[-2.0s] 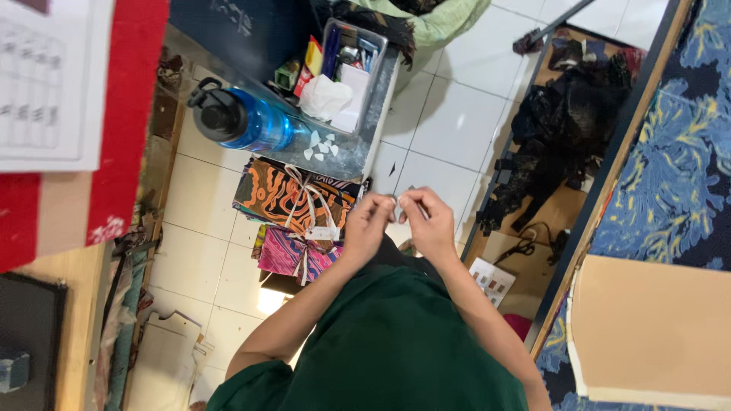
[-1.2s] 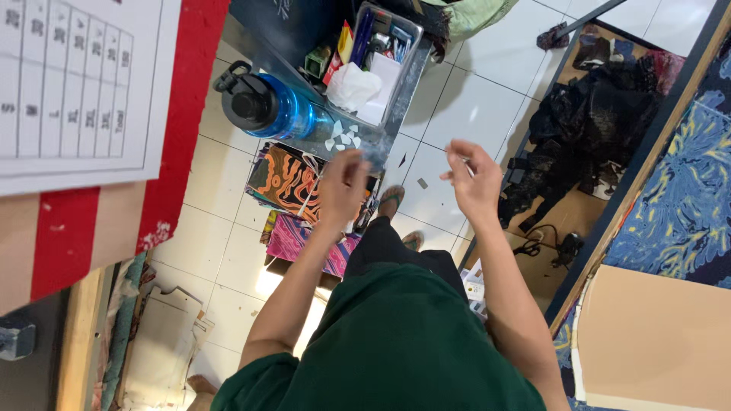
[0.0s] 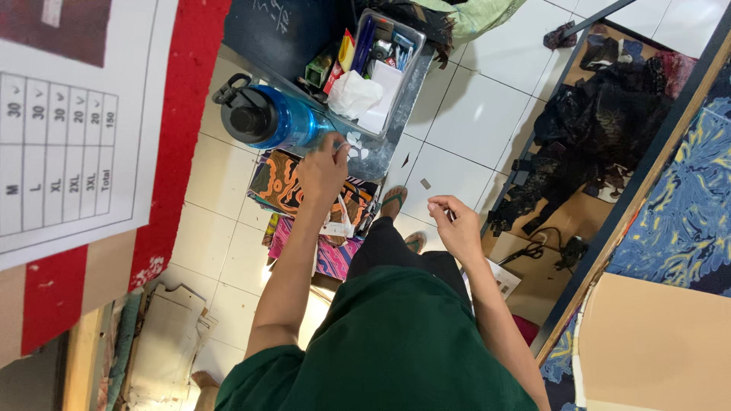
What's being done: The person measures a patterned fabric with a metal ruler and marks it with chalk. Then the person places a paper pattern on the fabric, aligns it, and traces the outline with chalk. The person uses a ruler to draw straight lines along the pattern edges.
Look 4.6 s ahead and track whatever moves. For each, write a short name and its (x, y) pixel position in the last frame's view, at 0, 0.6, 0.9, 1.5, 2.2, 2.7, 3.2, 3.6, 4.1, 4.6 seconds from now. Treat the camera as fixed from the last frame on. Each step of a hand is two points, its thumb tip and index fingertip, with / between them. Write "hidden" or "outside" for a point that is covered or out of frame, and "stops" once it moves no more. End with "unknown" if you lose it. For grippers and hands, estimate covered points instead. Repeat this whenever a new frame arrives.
small white tailor's chalk: (340, 144) (501, 261) (542, 404) outside outside outside outside outside outside outside
thin dark cutter blade: (449, 213) (462, 364) outside outside outside outside outside hidden hidden hidden
left hand: (347, 145)/(340, 142) (489, 262)/(491, 257) (531, 394)/(541, 388) outside outside outside outside outside outside outside
right hand: (431, 206)/(430, 200) (504, 276)/(510, 264) outside outside outside outside outside outside outside outside

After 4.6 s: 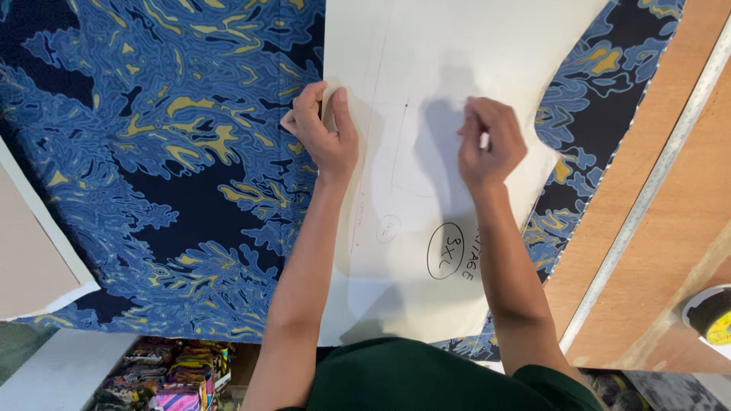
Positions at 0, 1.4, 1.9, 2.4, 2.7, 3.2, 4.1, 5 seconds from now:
white HERITAGE 3XL paper pattern: (428, 160) (419, 171) (406, 284) (412, 243) (420, 178) stops
small white tailor's chalk: (468, 102) (599, 172) (584, 236) (570, 241) (538, 260) (588, 278) outside hidden
thin dark cutter blade: hidden (601, 208) (591, 264) (577, 262) (556, 276) hidden hidden hidden
left hand: (342, 96)/(323, 88) (336, 130)/(326, 103) (330, 261)/(325, 240) (321, 196)/(303, 167) (300, 267)/(293, 251) (295, 353)/(299, 349) outside outside
right hand: (468, 112)/(468, 103) (594, 178)/(598, 173) (584, 242)/(589, 235) (571, 247)/(573, 240) (548, 259)/(548, 253) (595, 277)/(594, 274) outside/(229, 410) (80, 361)/(102, 355)

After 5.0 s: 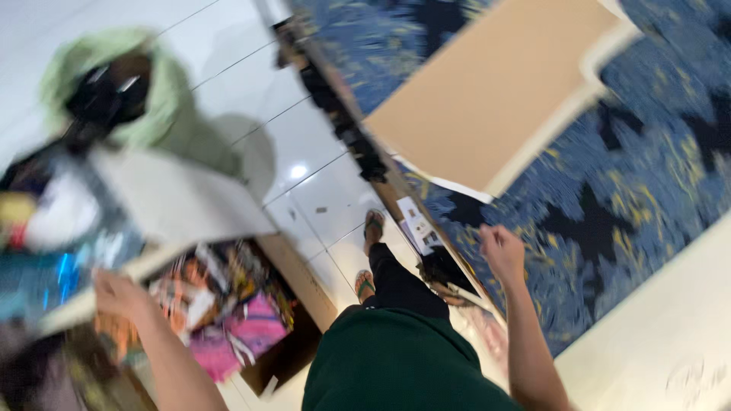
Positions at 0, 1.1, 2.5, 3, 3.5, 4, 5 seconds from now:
brown-backed white HERITAGE 3XL pattern: (491, 91) (505, 74) outside (495, 38) (441, 14) outside outside
plain white paper pattern: (548, 139) (552, 127) (484, 275) stops
left hand: (106, 263)/(123, 272) (403, 99)/(400, 99) (443, 127)/(453, 109) (387, 57)/(404, 80) outside outside outside
right hand: (484, 228)/(481, 237) (522, 124)/(525, 123) (713, 195)/outside (415, 12)/(425, 6) (384, 91)/(393, 111) outside outside

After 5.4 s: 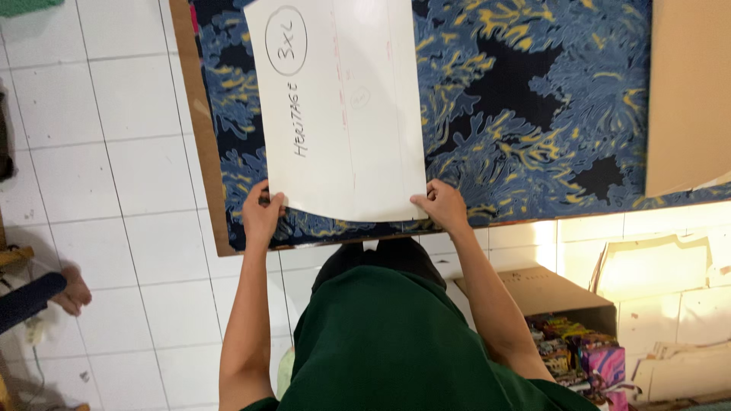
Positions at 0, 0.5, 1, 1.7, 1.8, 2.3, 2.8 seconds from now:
brown-backed white HERITAGE 3XL pattern: (343, 91) (345, 136) (341, 149) (346, 81) (347, 81) (346, 79) (356, 93)

